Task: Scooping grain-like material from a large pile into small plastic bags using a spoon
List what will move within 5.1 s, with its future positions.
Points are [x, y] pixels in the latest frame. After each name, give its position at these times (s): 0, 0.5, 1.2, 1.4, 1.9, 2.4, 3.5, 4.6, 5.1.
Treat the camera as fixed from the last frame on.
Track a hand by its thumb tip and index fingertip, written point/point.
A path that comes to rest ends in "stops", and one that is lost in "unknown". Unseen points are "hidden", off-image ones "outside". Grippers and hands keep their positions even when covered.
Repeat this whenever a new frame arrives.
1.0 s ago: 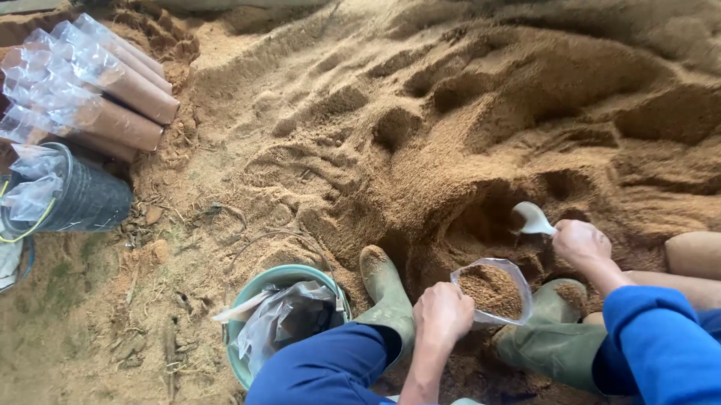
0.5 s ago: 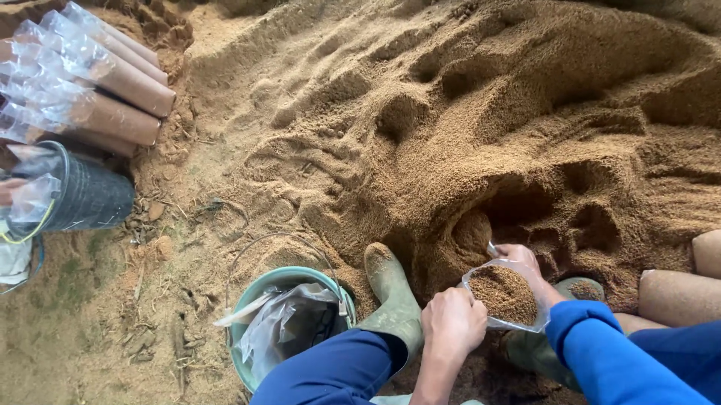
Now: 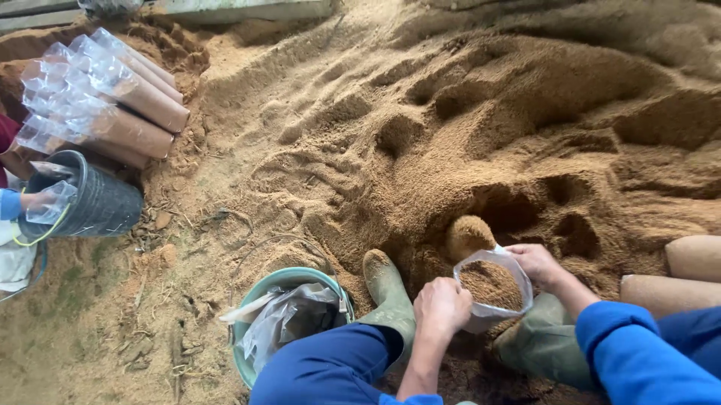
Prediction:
white plastic scoop: [475, 236] [518, 236] [495, 291] [494, 290] [511, 260] [519, 238] [498, 227] [495, 286] [489, 290]
open clear plastic bag of sawdust: [491, 288] [487, 295] [486, 292] [490, 297] [489, 297] [493, 293] [489, 290] [484, 301] [485, 298]
right hand: [500, 257]/[496, 255] [557, 267]/[547, 260] [522, 311]/[516, 315] [531, 306]/[528, 312] [563, 277]/[557, 270] [539, 247]/[533, 246] [528, 245]/[526, 237] [532, 301]/[535, 317] [528, 313]/[524, 315]

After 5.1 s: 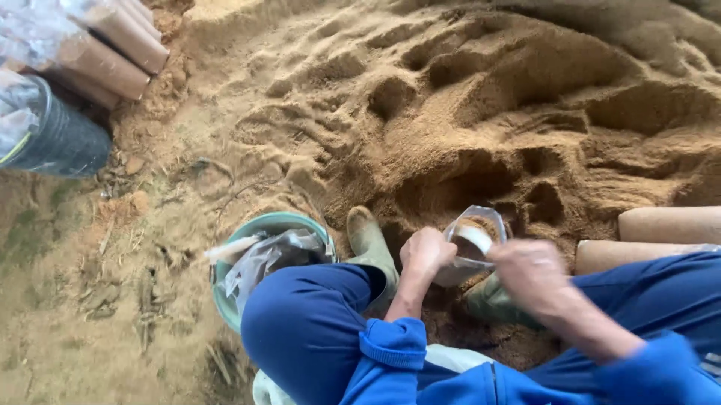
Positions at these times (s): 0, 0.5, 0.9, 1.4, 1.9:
white plastic scoop: [474, 241] [508, 202] [492, 224] [444, 212] [461, 189]
right hand: [507, 260]/[503, 263] [553, 214]/[546, 209] [513, 233]/[507, 230] [450, 215]/[448, 212] [490, 204]/[488, 197]

